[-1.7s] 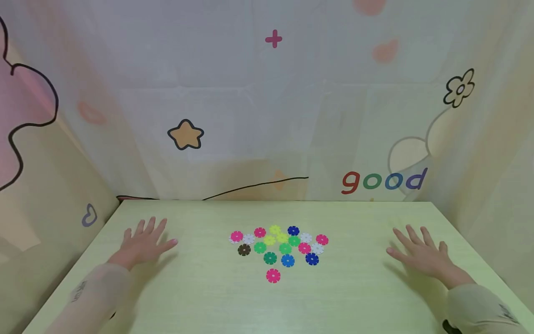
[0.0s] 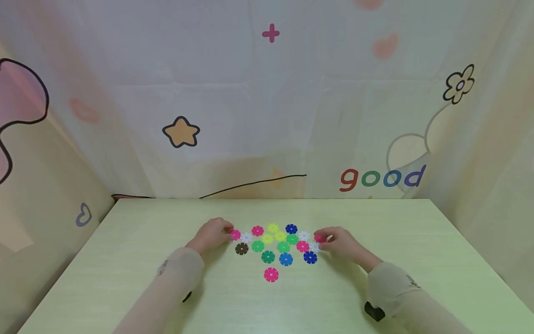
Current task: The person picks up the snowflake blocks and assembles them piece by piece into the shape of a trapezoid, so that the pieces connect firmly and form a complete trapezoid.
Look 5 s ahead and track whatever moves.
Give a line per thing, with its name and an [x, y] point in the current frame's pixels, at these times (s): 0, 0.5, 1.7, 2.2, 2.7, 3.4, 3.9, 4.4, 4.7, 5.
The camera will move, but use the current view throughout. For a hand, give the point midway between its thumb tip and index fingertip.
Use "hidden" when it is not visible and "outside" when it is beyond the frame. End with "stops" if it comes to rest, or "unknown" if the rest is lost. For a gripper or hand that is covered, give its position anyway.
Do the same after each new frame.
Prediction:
pink snowflake block: [234, 235] [235, 235] [242, 238] [256, 244] [267, 254] [272, 259] [273, 264] [273, 270] [274, 272] [271, 268]
white snowflake block: [315, 247] [314, 246] [311, 245] [295, 249] [286, 255] [283, 259] [284, 265] [283, 271] stops
left hand: [239, 229] [240, 230] [248, 234] [262, 242] [271, 251] [275, 255] [277, 259] [274, 263] [277, 266] [281, 261]
right hand: [315, 235] [311, 239] [309, 235] [294, 239] [286, 244] [284, 247] [285, 252] [283, 259] [282, 261] [283, 256]

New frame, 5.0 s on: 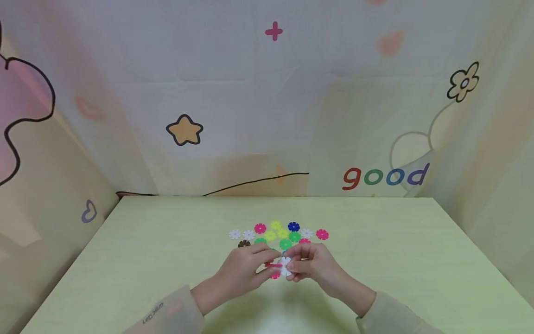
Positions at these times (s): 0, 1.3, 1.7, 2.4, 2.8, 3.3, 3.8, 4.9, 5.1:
pink snowflake block: [274, 265] [252, 254] [254, 256] [255, 259] [257, 259] [263, 258] [268, 259] [269, 264] [266, 265]
white snowflake block: [285, 266] [264, 253] [266, 255] [266, 258] [270, 259] [274, 258] [280, 260] [283, 265] [280, 266]
dark blue snowflake block: hidden [312, 254] [312, 254] [315, 258] [316, 258] [309, 250] [300, 257] [295, 264] [293, 265]
left hand: [283, 259] [267, 250] [268, 252] [270, 255] [272, 255] [278, 254] [283, 255] [286, 260] [284, 261]
right hand: [285, 253] [308, 245] [308, 249] [310, 253] [314, 249] [309, 244] [301, 249] [296, 259] [293, 259]

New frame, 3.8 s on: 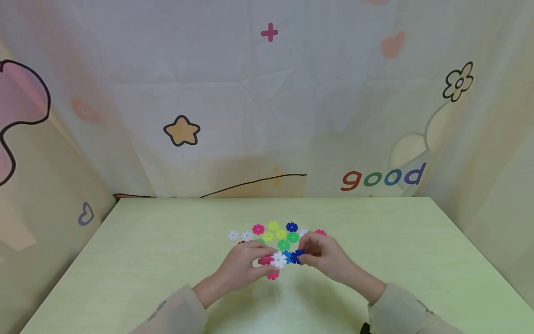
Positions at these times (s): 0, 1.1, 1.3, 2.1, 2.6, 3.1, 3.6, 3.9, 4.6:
pink snowflake block: [265, 260] [267, 264] [263, 265] [262, 272] [266, 271] [256, 265] [246, 260] stops
white snowflake block: [278, 260] [281, 265] [278, 266] [276, 273] [280, 272] [268, 265] [258, 260] stops
dark blue snowflake block: [297, 257] [293, 264] [290, 265] [289, 273] [291, 270] [281, 261] [269, 256] stops
left hand: [281, 255] [283, 260] [281, 261] [280, 268] [284, 266] [278, 258] [268, 253] stops
right hand: [298, 248] [293, 258] [290, 259] [290, 267] [291, 266] [286, 253] [290, 231] [289, 232] [296, 234]

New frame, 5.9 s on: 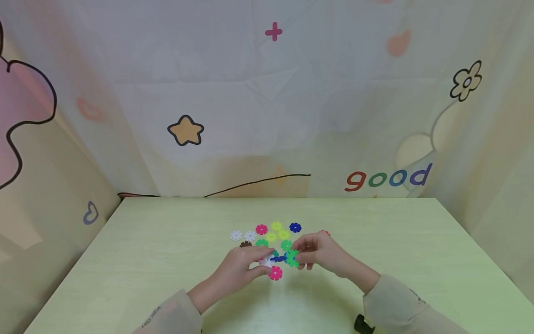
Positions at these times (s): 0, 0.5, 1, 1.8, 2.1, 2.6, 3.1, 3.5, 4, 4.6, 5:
white snowflake block: [266, 263] [270, 269] [274, 275] [265, 274] [254, 267] [241, 260] stops
dark blue snowflake block: [278, 259] [282, 264] [284, 271] [276, 268] [263, 261] [250, 254] [251, 254] [251, 254] [250, 253] [253, 253] [255, 254]
light green snowflake block: [293, 258] [296, 264] [295, 272] [289, 268] [276, 261] [261, 253] [262, 253] [262, 253] [262, 253] [265, 252] [268, 254]
yellow snowflake block: [284, 235] [284, 235] [284, 235] [284, 235] [284, 235] [284, 235] [283, 232] [284, 231] [288, 238] [285, 248] [282, 250]
left hand: [276, 255] [280, 262] [282, 269] [287, 264] [274, 258] [261, 251] [262, 250] [261, 250] [261, 249] [264, 249] [267, 250]
right hand: [293, 249] [294, 254] [293, 258] [287, 255] [290, 237] [284, 229] [282, 229] [284, 230] [289, 231] [285, 241] [283, 244]

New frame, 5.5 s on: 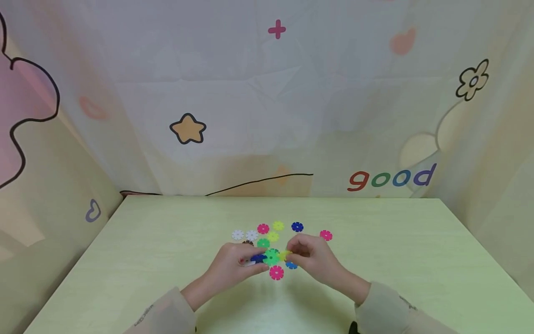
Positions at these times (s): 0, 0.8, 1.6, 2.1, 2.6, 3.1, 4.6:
white snowflake block: [247, 263] [250, 269] hidden hidden [237, 272] [238, 271] hidden
dark blue snowflake block: [259, 258] [261, 266] [257, 264] [249, 256] [246, 255] [246, 259] [255, 264]
light green snowflake block: [272, 257] [275, 265] [268, 261] [260, 253] [256, 250] [255, 250] [262, 247]
yellow snowflake block: [285, 255] [287, 262] [278, 253] [267, 244] [264, 243] [262, 244] [269, 243]
pink snowflake block: [311, 252] [311, 252] [311, 252] [311, 252] [311, 252] [312, 252] [286, 243]
left hand: [272, 254] [275, 262] [276, 256] [267, 248] [263, 245] [262, 243] [270, 238]
right hand: [286, 249] [288, 257] [281, 247] [302, 237] [307, 245] [308, 247] [289, 238]

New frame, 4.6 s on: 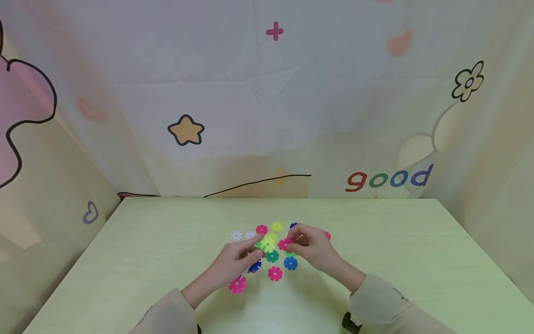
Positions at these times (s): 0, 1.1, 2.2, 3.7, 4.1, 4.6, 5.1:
pink snowflake block: [237, 285] [238, 287] [250, 301] [239, 294] [238, 293] [238, 286] [239, 277]
white snowflake block: hidden hidden [255, 289] [245, 282] [245, 281] [245, 277] hidden
dark blue snowflake block: [254, 265] [256, 268] [261, 276] [252, 272] [251, 271] [252, 269] [249, 257]
light green snowflake block: [260, 248] [263, 249] [266, 259] hidden hidden [258, 254] [259, 254]
right hand: [287, 239] [284, 244] [286, 243] [311, 231] [309, 235] [311, 234] [306, 231]

